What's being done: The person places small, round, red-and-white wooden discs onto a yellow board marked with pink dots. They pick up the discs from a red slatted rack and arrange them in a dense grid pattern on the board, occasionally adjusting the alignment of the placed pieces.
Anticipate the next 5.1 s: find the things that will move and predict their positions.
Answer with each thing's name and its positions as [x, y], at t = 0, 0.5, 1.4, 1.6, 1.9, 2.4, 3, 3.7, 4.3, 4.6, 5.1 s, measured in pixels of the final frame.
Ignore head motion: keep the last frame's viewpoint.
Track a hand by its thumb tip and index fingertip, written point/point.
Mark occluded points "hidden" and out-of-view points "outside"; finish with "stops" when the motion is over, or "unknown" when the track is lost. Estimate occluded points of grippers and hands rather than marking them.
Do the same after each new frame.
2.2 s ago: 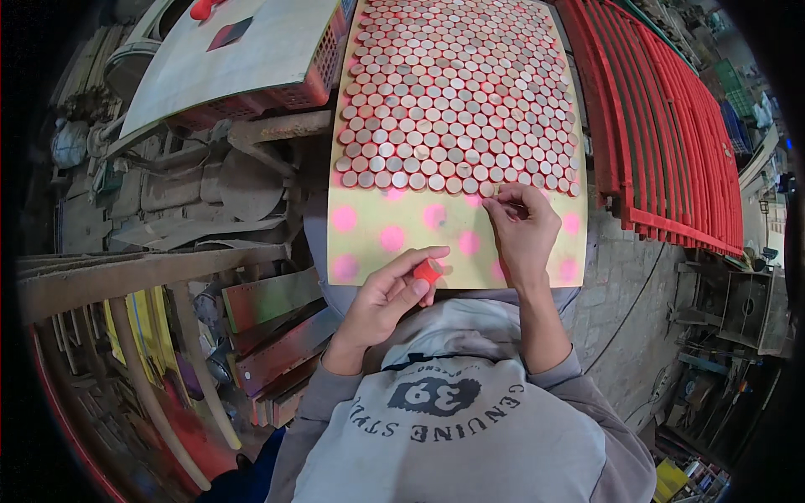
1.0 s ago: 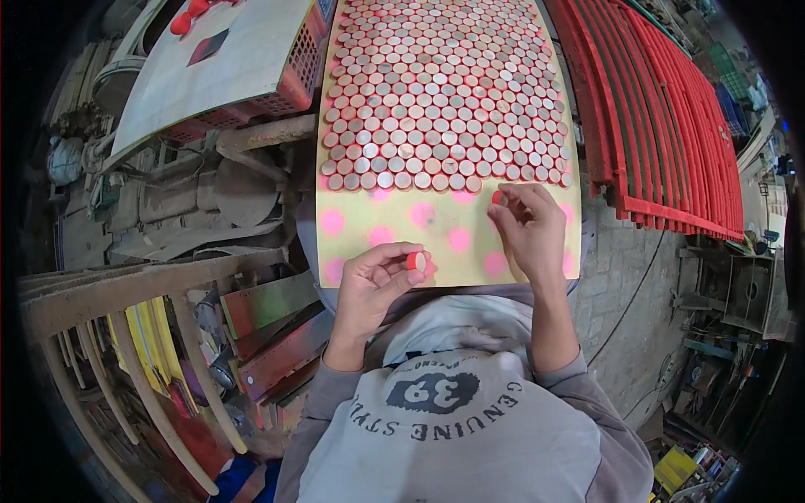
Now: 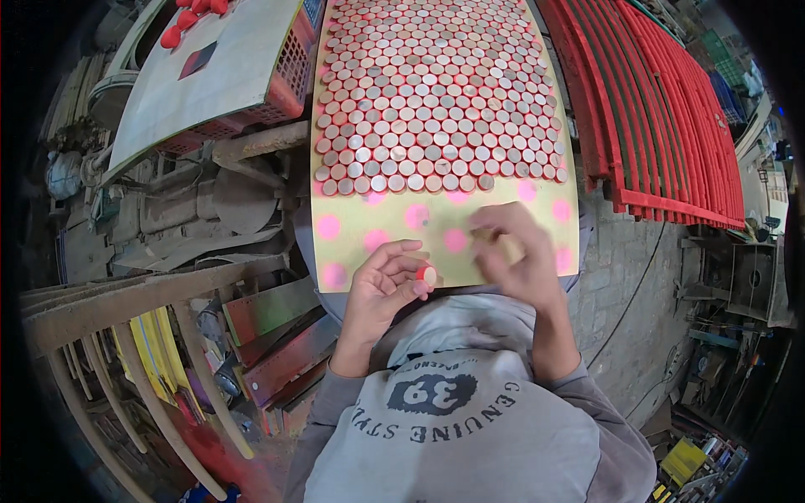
red-and-white wooden disc: [426, 274] [516, 194] [500, 183] stops
left hand: [426, 283]/[420, 246] [392, 248]/[345, 186] [392, 202]/[348, 121] [377, 214]/[349, 120] [368, 206]/[338, 115] [360, 211]/[318, 116] [366, 207]/[329, 118] [364, 209]/[329, 117] [445, 201]/[425, 131] [445, 198]/[425, 131] [449, 196]/[424, 125]
right hand: [476, 242]/[478, 223] [506, 210]/[519, 194] [498, 196]/[520, 200] [496, 199]/[518, 196] [491, 208]/[511, 204] [492, 213]/[504, 212] [492, 212]/[505, 201] [481, 218]/[504, 186] [469, 196]/[504, 134] [477, 205]/[508, 141] [482, 200]/[512, 140]

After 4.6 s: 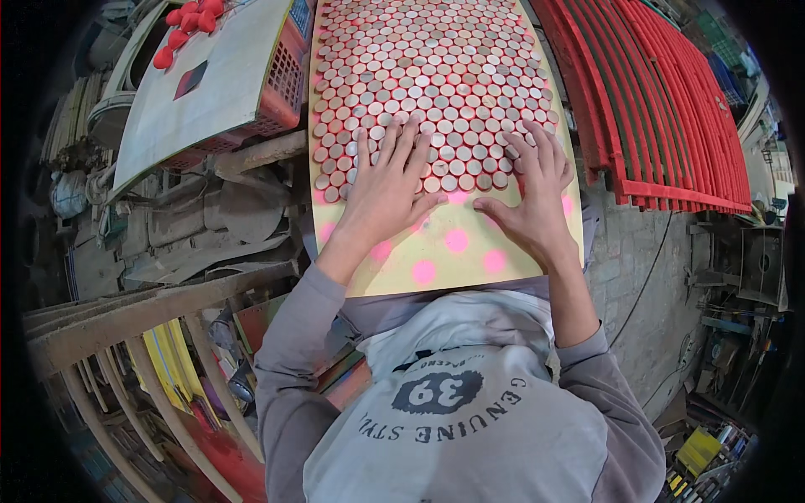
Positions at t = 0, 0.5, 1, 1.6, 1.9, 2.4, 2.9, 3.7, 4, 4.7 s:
stack of red wooden discs: hidden hidden hidden hidden hidden hidden hidden [626, 29] [632, 32] [607, 217]
left hand: [446, 198]/[422, 133] [450, 196]/[421, 127] [451, 198]/[420, 126] [458, 195]/[430, 125] [462, 194]/[430, 126] [466, 196]/[430, 125] [462, 243]/[431, 151] [430, 265]/[421, 237] [446, 256]/[445, 228] [626, 313]/[589, 181]
right hand: [478, 204]/[505, 138] [483, 198]/[510, 136] [496, 196]/[521, 139] [501, 195]/[511, 191] [498, 197]/[514, 192] [488, 198]/[518, 194] [668, 170]/[669, 184] [622, 25]/[634, 33] [626, 23]/[634, 31] [617, 173]/[590, 178]

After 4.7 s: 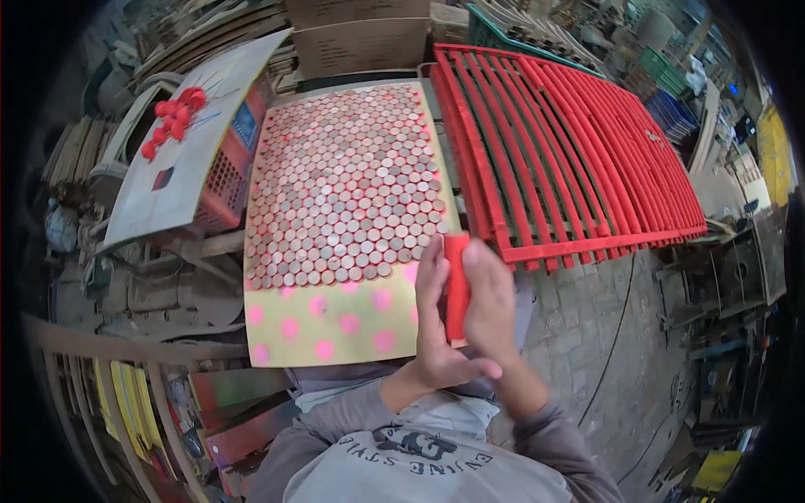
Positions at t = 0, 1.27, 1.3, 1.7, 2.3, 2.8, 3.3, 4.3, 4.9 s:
stack of red wooden discs: [457, 287] [359, 333] [358, 335] [347, 337] [362, 353] [364, 347] [363, 345] [353, 341] [355, 339]
red-and-white wooden disc: hidden hidden hidden hidden hidden [383, 335] [386, 333] [413, 271] [405, 269]
red-and-white wooden disc: hidden [398, 310] [396, 302] [390, 239] [383, 240] stops
red-and-white wooden disc: hidden [389, 316] [386, 309] [386, 245] stops
left hand: [494, 375]/[429, 257] [382, 343]/[374, 314] [379, 339]/[371, 312] [363, 337]/[357, 317] [379, 357]/[382, 343] [384, 349]/[383, 321] [381, 347]/[386, 334] [368, 342]/[370, 322] [371, 339]/[371, 315]
right hand: [466, 243]/[444, 254] [393, 319]/[387, 301] [396, 313]/[389, 292] [388, 257]/[393, 216] [390, 363]/[382, 339] [390, 350]/[386, 324] [390, 351]/[380, 332] [420, 283]/[426, 276] [420, 281]/[423, 278]

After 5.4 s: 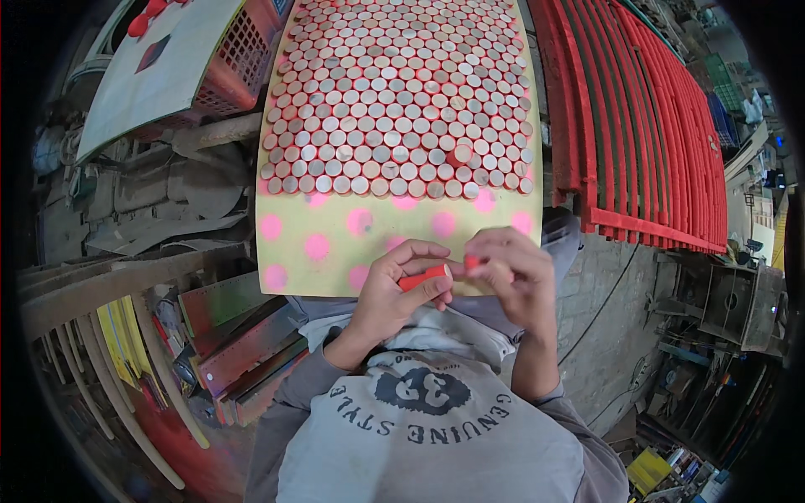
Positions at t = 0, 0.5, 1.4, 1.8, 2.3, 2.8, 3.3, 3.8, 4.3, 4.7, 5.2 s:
stack of red wooden discs: [424, 278] [401, 278] [412, 287] [410, 294] [399, 292] [386, 290] [390, 289] [404, 296] [406, 301] [404, 298] [403, 293]
red-and-white wooden disc: [472, 264] [492, 202] [488, 193] stops
red-and-white wooden disc: hidden hidden hidden [456, 300] [507, 212] [505, 195] stops
red-and-white wooden disc: hidden hidden hidden hidden [514, 217] [501, 229] [507, 222] [514, 217] [517, 201] stops
left hand: [446, 277]/[448, 260] [422, 276]/[422, 259] [437, 291]/[440, 276] [440, 304]/[445, 291] [424, 273]/[423, 283] [410, 279]/[407, 290] [418, 277]/[415, 289] [414, 266]/[425, 283] [419, 274]/[420, 285] [418, 276]/[417, 287] [410, 270]/[423, 278]
right hand: [472, 263]/[476, 237] [490, 213]/[506, 207] [451, 299]/[446, 270] [453, 316]/[448, 289] [498, 225]/[512, 210] [486, 234]/[505, 221] [488, 226]/[508, 211] [499, 221]/[524, 205] [515, 214]/[528, 207] [519, 209]/[529, 206] [522, 212]/[530, 208]

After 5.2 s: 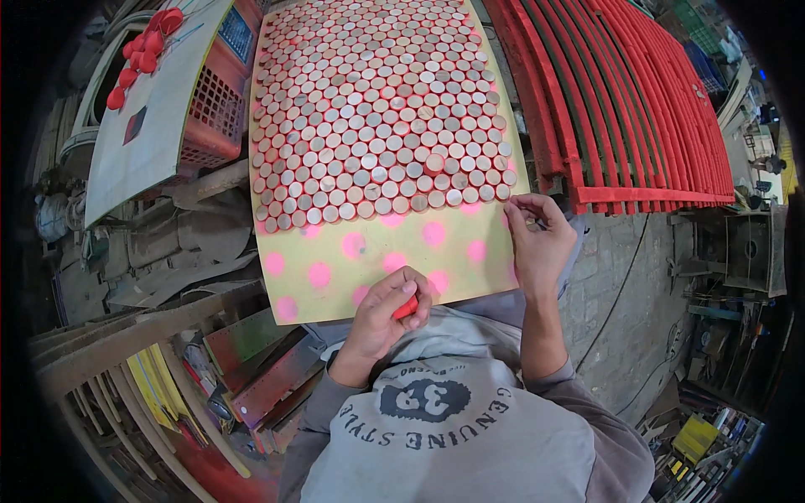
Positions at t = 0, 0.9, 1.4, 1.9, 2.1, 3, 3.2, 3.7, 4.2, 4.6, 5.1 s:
stack of red wooden discs: [405, 307] [492, 255] [515, 236] [529, 237] [525, 225] [510, 237] [485, 202] [476, 173] [444, 289] [396, 295] [367, 301]
red-and-white wooden disc: [434, 163] [434, 163] [434, 163] [434, 163] [434, 163] [434, 163] [434, 163] [446, 157] [395, 294] [353, 299] [329, 308]
red-and-white wooden disc: [429, 170] [429, 170] [429, 170] [429, 170] [429, 170] [429, 170] [429, 170] [439, 162] [388, 304] [349, 309] [326, 315]
left hand: [408, 283]/[423, 289] [406, 283]/[411, 233] [432, 219]/[388, 140] [432, 217]/[384, 139] [427, 215]/[380, 139] [418, 225]/[372, 141] [422, 228]/[374, 137] [412, 233]/[362, 143] [404, 307]/[393, 280] [365, 313]/[353, 288] [338, 321]/[329, 296]
right hand: [512, 206]/[519, 201] [481, 269]/[481, 245] [500, 233]/[493, 228] [510, 223]/[508, 222] [505, 208]/[509, 207] [482, 226]/[489, 223] [453, 192]/[466, 176] [445, 172]/[462, 155] [395, 309]/[405, 289] [356, 311]/[372, 299] [335, 317]/[345, 309]

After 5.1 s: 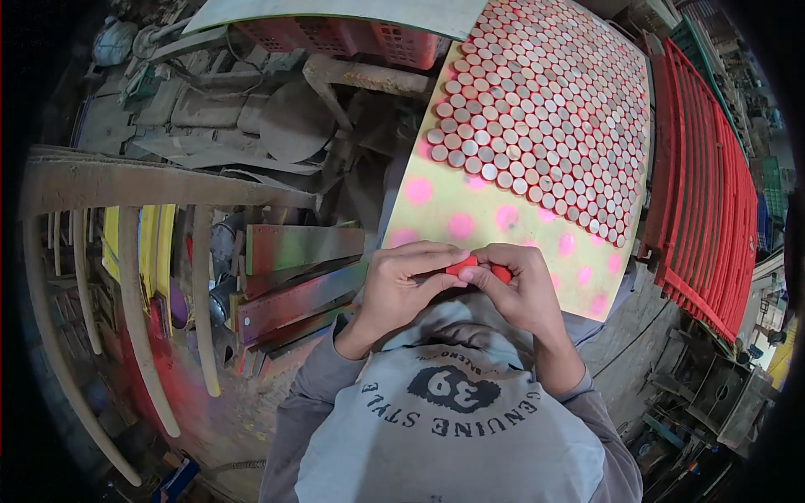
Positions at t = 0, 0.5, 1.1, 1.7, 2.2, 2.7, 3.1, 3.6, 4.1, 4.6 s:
stack of red wooden discs: [501, 273] [495, 247] [494, 240] [472, 277] [490, 240] [496, 219] [485, 213] [477, 198] [480, 193] [481, 191]
red-and-white wooden disc: [469, 263] [466, 227] [446, 198] [446, 198] [446, 198] [446, 198] [445, 197] [439, 182] [444, 171] [444, 171]
red-and-white wooden disc: [455, 268] [428, 253] [407, 253] [448, 279] [415, 211] [420, 197] [427, 190] [422, 178] [426, 168] [427, 165]
red-and-white wooden disc: hidden hidden hidden hidden [476, 235] [467, 209] [463, 203] [458, 186] [460, 180] [461, 179]
left hand: [453, 278]/[462, 251] [434, 269]/[435, 238] [420, 267]/[417, 237] [446, 291]/[444, 263] [422, 231]/[421, 205] [422, 211]/[406, 167] [435, 212]/[411, 156] [436, 193]/[409, 141] [440, 184]/[412, 131] [434, 182]/[402, 130]
right hand: [462, 273]/[468, 270] [461, 244]/[468, 222] [479, 255]/[481, 228] [455, 288]/[448, 271] [472, 251]/[479, 230] [470, 230]/[485, 211] [460, 216]/[478, 202] [455, 199]/[473, 188] [457, 194]/[476, 182] [456, 194]/[477, 182]

